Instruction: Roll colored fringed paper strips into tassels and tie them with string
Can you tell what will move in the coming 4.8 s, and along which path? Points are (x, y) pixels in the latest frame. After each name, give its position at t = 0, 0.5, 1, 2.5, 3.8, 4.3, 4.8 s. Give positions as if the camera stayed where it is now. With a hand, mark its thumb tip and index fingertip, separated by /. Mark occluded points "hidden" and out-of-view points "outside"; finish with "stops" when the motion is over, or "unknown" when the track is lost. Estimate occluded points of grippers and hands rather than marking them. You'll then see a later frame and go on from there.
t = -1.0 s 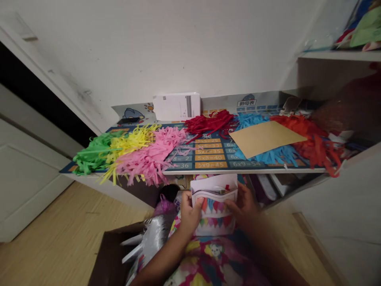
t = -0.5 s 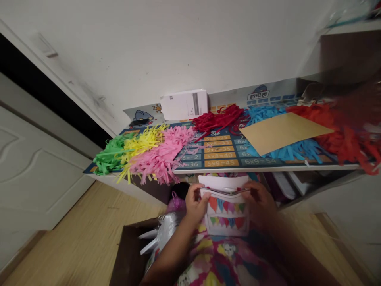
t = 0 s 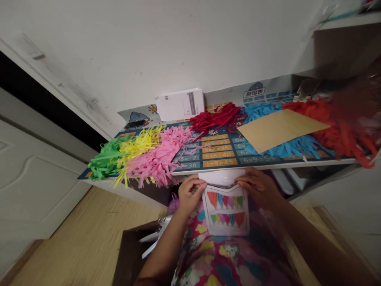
white packet with colorful tassel garland picture: (225, 203) (226, 207) (226, 208) (223, 213) (235, 211) stops
left hand: (205, 183)/(205, 183) (207, 187)/(210, 182) (212, 185)/(211, 187) (215, 192)/(212, 179) (240, 196)/(240, 177) (243, 191)/(246, 183) (243, 194)/(247, 183)
right hand: (240, 182)/(234, 182) (242, 186)/(234, 181) (236, 184)/(235, 182) (222, 189)/(219, 191) (238, 196)/(238, 197) stops

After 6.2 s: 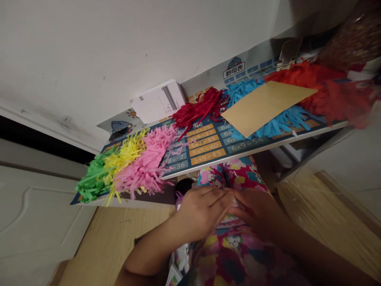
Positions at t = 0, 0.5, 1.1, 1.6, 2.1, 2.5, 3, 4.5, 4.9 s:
white packet with colorful tassel garland picture: (230, 214) (230, 217) (233, 215) (227, 210) (219, 210) (218, 210) (217, 218) (225, 215) (219, 214)
left hand: (231, 208)/(238, 197) (230, 215)/(237, 205) (228, 216)/(237, 208) (218, 215)/(223, 205) (212, 199)/(212, 194) (217, 206)/(210, 191) (206, 220)/(206, 205) (220, 215)/(216, 201) (213, 208)/(213, 196)
right hand: (226, 207)/(232, 206) (228, 217)/(224, 198) (232, 214)/(230, 206) (236, 205)/(225, 196) (233, 191)/(228, 188) (230, 189)/(225, 187) (235, 214)/(221, 192) (238, 203)/(234, 203) (252, 171)/(244, 163)

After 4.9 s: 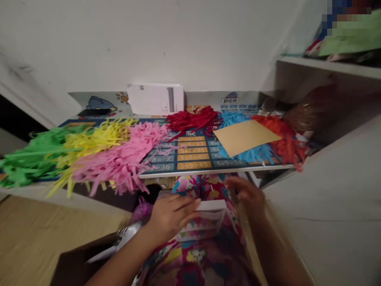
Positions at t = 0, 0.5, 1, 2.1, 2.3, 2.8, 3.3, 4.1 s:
white packet with colorful tassel garland picture: (202, 220) (205, 223) (207, 226) (206, 226) (205, 225) (201, 219) (201, 219) (199, 211)
tan cardboard sheet: (245, 137) (240, 135) (236, 129) (216, 201) (215, 199) (212, 192) (211, 191) (215, 182)
left hand: (198, 213)/(200, 202) (200, 217)/(202, 203) (202, 223)/(203, 208) (201, 228)/(198, 210) (201, 225)/(198, 209) (198, 214)/(197, 200) (196, 217)/(199, 205) (185, 202)/(192, 194)
right hand: (235, 185)/(229, 177) (272, 130)/(273, 133) (272, 115)/(273, 119) (218, 186)/(214, 185) (222, 187)/(215, 188) (260, 209)/(258, 194) (213, 211)/(214, 195) (227, 241)/(230, 218)

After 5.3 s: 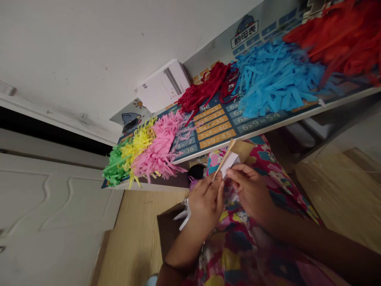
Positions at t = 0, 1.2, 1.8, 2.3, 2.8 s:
white packet with colorful tassel garland picture: (230, 173) (229, 170) (233, 172) (234, 174) (226, 189)
tan cardboard sheet: (238, 154) (231, 154) (234, 155) (235, 156) (220, 162)
left hand: (221, 184)/(225, 174) (217, 188)/(224, 172) (222, 186)/(226, 172) (223, 187)/(227, 173) (221, 194)/(215, 181)
right hand: (227, 170)/(230, 172) (228, 174)/(234, 170) (230, 176)/(237, 174) (234, 171)/(248, 170) (231, 184)/(231, 178)

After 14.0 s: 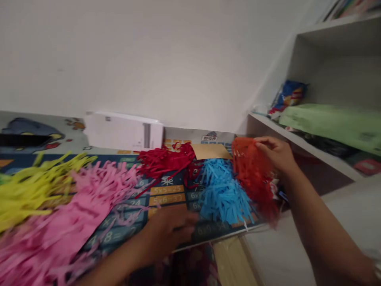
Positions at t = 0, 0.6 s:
orange fringed paper strip: (253, 168) (179, 170)
left hand: (190, 223)/(196, 216) (159, 167)/(159, 166)
right hand: (255, 145)/(251, 144) (160, 210)/(153, 196)

